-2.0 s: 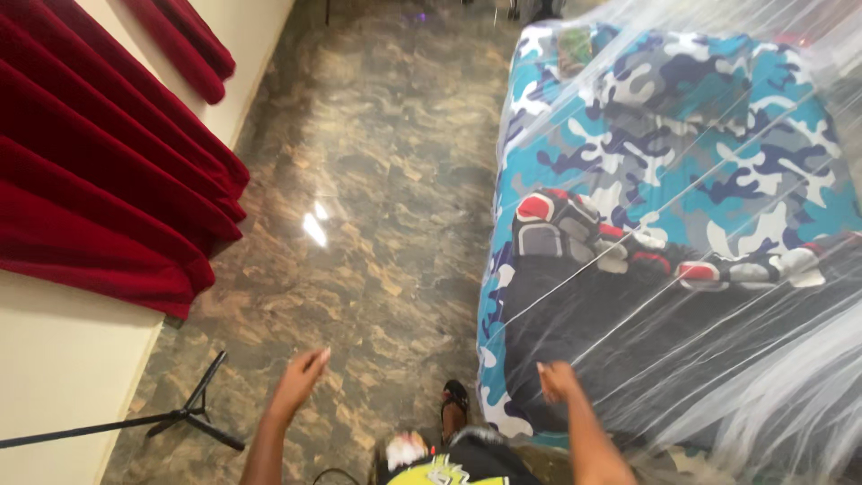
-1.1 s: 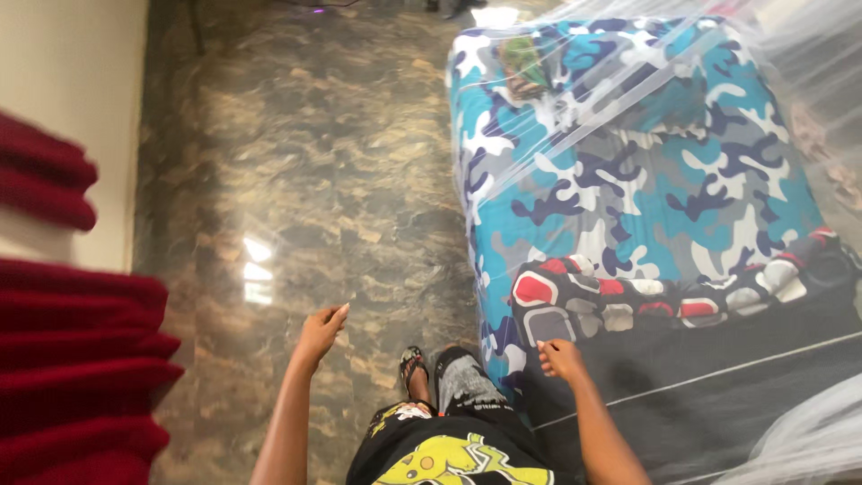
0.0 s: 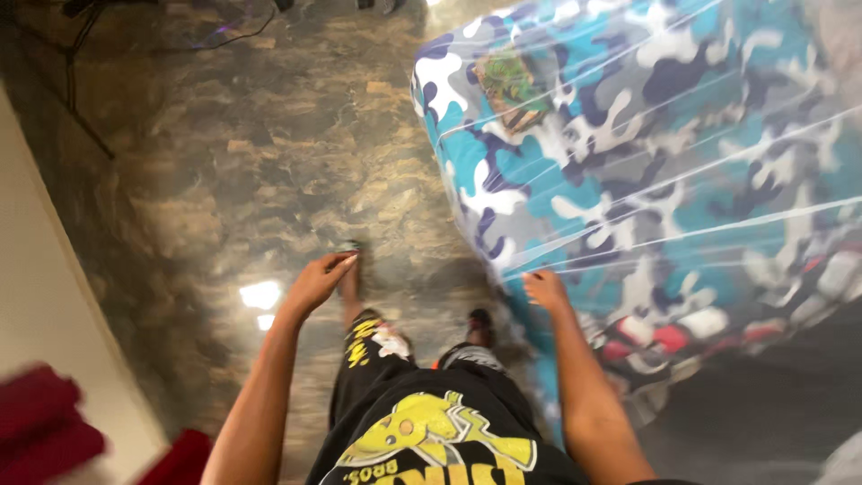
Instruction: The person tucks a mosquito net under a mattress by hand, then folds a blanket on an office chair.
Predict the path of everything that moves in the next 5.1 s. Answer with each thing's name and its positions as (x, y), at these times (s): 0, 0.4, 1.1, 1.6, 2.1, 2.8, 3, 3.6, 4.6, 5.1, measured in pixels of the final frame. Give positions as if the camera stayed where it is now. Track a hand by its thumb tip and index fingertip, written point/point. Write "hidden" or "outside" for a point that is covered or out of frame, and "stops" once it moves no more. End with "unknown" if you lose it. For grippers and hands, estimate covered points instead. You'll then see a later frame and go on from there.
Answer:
white mosquito net: (687, 189) (687, 189) (687, 189) (687, 189) (763, 203) (767, 254) (794, 254) (821, 227) (840, 196) (807, 220)
left hand: (350, 265)/(349, 260) (340, 207)/(337, 199) (463, 211)/(464, 201) (721, 136)/(720, 80) (748, 153)/(721, 149) (686, 172)/(674, 150) (749, 107)/(722, 71) outside outside outside
right hand: (520, 270)/(522, 279) (460, 288)/(468, 297) (593, 291)/(589, 296) (791, 207)/(849, 272) (838, 275)/(818, 287) (781, 276)/(757, 279) (766, 290)/(746, 288) (686, 335)/(670, 331) (766, 322)/(750, 318) (816, 432)/(790, 429)

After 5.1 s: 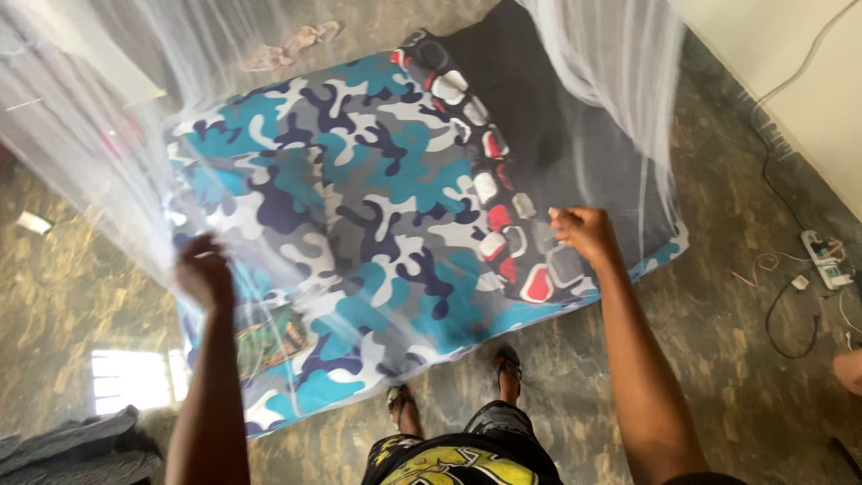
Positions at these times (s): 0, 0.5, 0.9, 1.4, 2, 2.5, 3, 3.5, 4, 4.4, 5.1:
white mosquito net: (397, 182) (427, 152) (419, 144) (450, 156) (393, 172) (393, 172) (393, 172) (281, 207) (147, 259) (160, 273) (251, 282)
left hand: (207, 249)/(211, 236) (386, 252)/(376, 266) (427, 254)/(417, 258) (426, 310)/(415, 316) (377, 474)/(371, 469) outside outside (81, 477)/(96, 471) (84, 394)/(93, 381) (163, 330)/(159, 340) (129, 343)/(127, 355)
right hand: (553, 212)/(554, 219) (624, 93)/(674, 54) (684, 39)/(685, 48) (667, 86)/(676, 88) (494, 320)/(496, 325) (368, 365)/(371, 363) (263, 279)/(271, 277) (208, 198)/(243, 177) (113, 277)/(124, 281) (75, 332)/(83, 327) (239, 367)/(243, 359)

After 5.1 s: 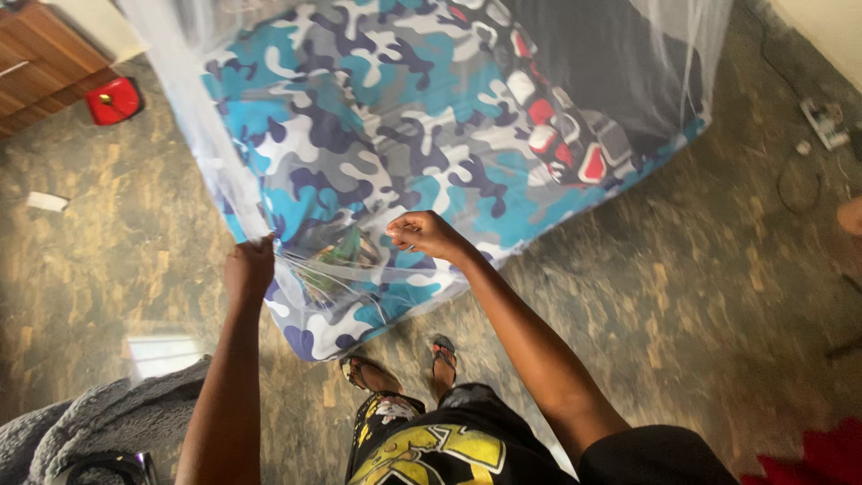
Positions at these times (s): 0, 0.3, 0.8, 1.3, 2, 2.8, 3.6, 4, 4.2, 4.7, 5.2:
white mosquito net: (404, 141) (417, 163) (454, 123) (412, 93) (388, 58) outside outside outside outside outside (400, 96)
left hand: (273, 236)/(268, 252) (277, 248)/(262, 254) (394, 201)/(357, 166) (321, 177)/(306, 155) (135, 230)/(170, 263) (446, 24)/(417, 37) outside outside/(412, 11) (459, 32)/(457, 42) (569, 67)/(562, 70) (394, 304)/(387, 304)
right hand: (396, 231)/(391, 230) (425, 274)/(423, 275) (441, 258)/(437, 253) (340, 185)/(331, 167) (360, 137)/(407, 169) (517, 200)/(514, 201) (577, 136)/(572, 144) (562, 142)/(559, 147) (550, 147)/(546, 151) (508, 111)/(513, 111) (481, 173)/(489, 177)

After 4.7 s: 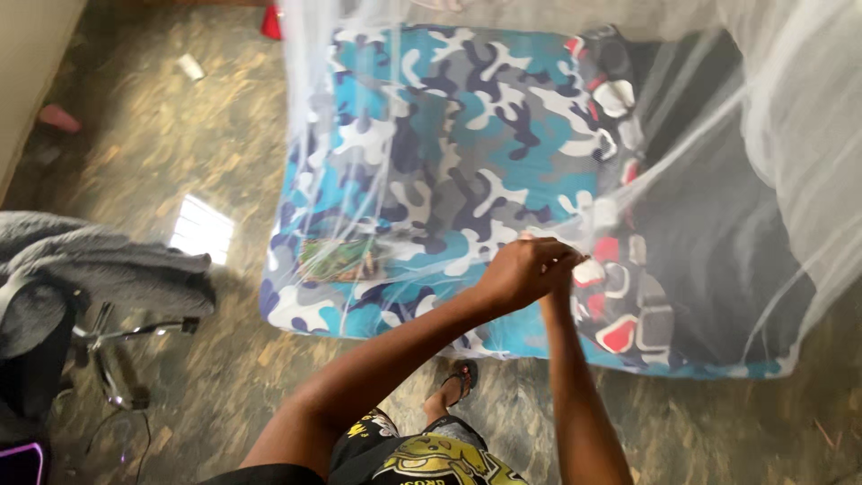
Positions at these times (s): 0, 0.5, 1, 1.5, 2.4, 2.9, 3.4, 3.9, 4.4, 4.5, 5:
white mosquito net: (539, 189) (491, 156) (491, 156) (491, 156) (491, 156) (491, 156) outside outside outside outside outside
left hand: (573, 265)/(570, 261) (289, 352)/(292, 344) (36, 372)/(55, 360) outside outside/(22, 37) outside outside outside outside outside outside
right hand: (531, 249)/(539, 250) (471, 284)/(479, 292) (257, 286)/(271, 290) (217, 241)/(230, 247) (219, 130)/(236, 144) outside outside outside outside outside (228, 8)/(233, 19)

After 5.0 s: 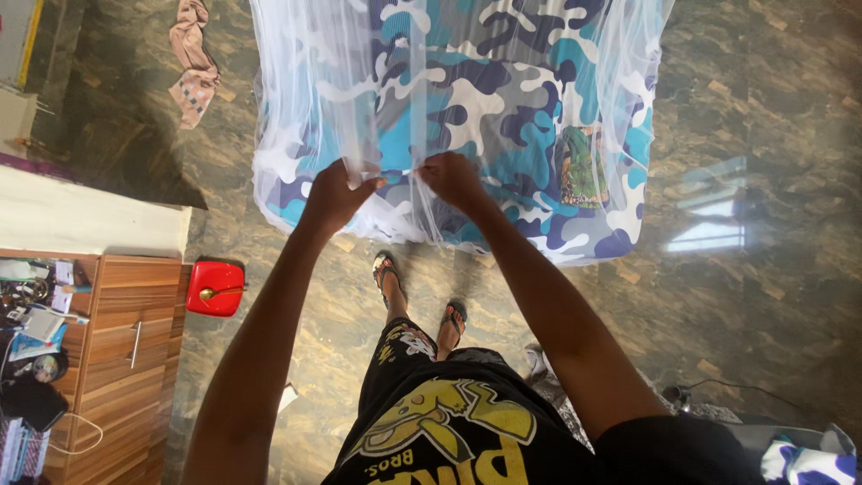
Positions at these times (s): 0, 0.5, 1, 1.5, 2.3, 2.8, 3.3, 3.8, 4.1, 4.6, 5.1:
white mosquito net: (451, 121) (453, 103) (450, 84) (457, 66) (440, 53) (423, 43) (430, 78) stops
left hand: (382, 182)/(371, 169) (364, 166)/(351, 166) (402, 182)/(377, 182) (405, 160)/(391, 174) (398, 139)/(381, 147) (527, 25)/(516, 9) (565, 167)/(552, 168) (640, 182)/(622, 181) (687, 134)/(667, 141) (712, 87)/(697, 93) (712, 139)/(706, 145)
right hand: (420, 173)/(425, 175) (493, 175)/(501, 181) (559, 190)/(560, 201) (513, 183)/(515, 182) (563, 212)/(559, 217) (550, 207)/(548, 209) (601, 240)/(595, 240) (730, 277)/(718, 276) (819, 230)/(804, 232) (851, 125)/(844, 128) (795, 117)/(799, 117)

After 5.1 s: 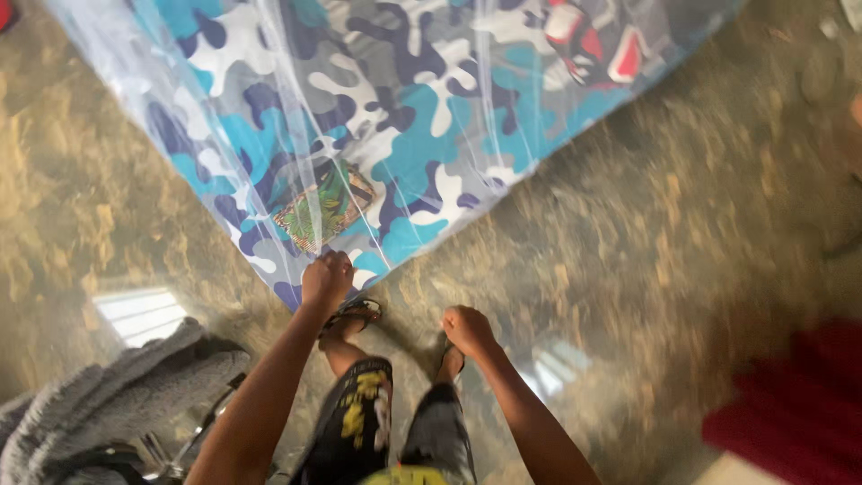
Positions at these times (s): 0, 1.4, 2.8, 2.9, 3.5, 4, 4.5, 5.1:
white mosquito net: (377, 108) (387, 149) (390, 148) (393, 149) (392, 149) (393, 141) (393, 152) (386, 143)
left hand: (356, 268)/(346, 268) (376, 265)/(375, 259) (379, 263)/(377, 260) (380, 264)/(378, 261) (381, 268)/(379, 264) (381, 262)/(379, 259) (358, 277)/(354, 269) (356, 270)/(358, 266)
right hand: (449, 321)/(454, 325) (394, 252)/(389, 249) (414, 244)/(409, 238) (413, 243)/(410, 239) (412, 241)/(410, 242) (411, 239)/(409, 241) (378, 270)/(373, 267) (373, 267)/(372, 268)

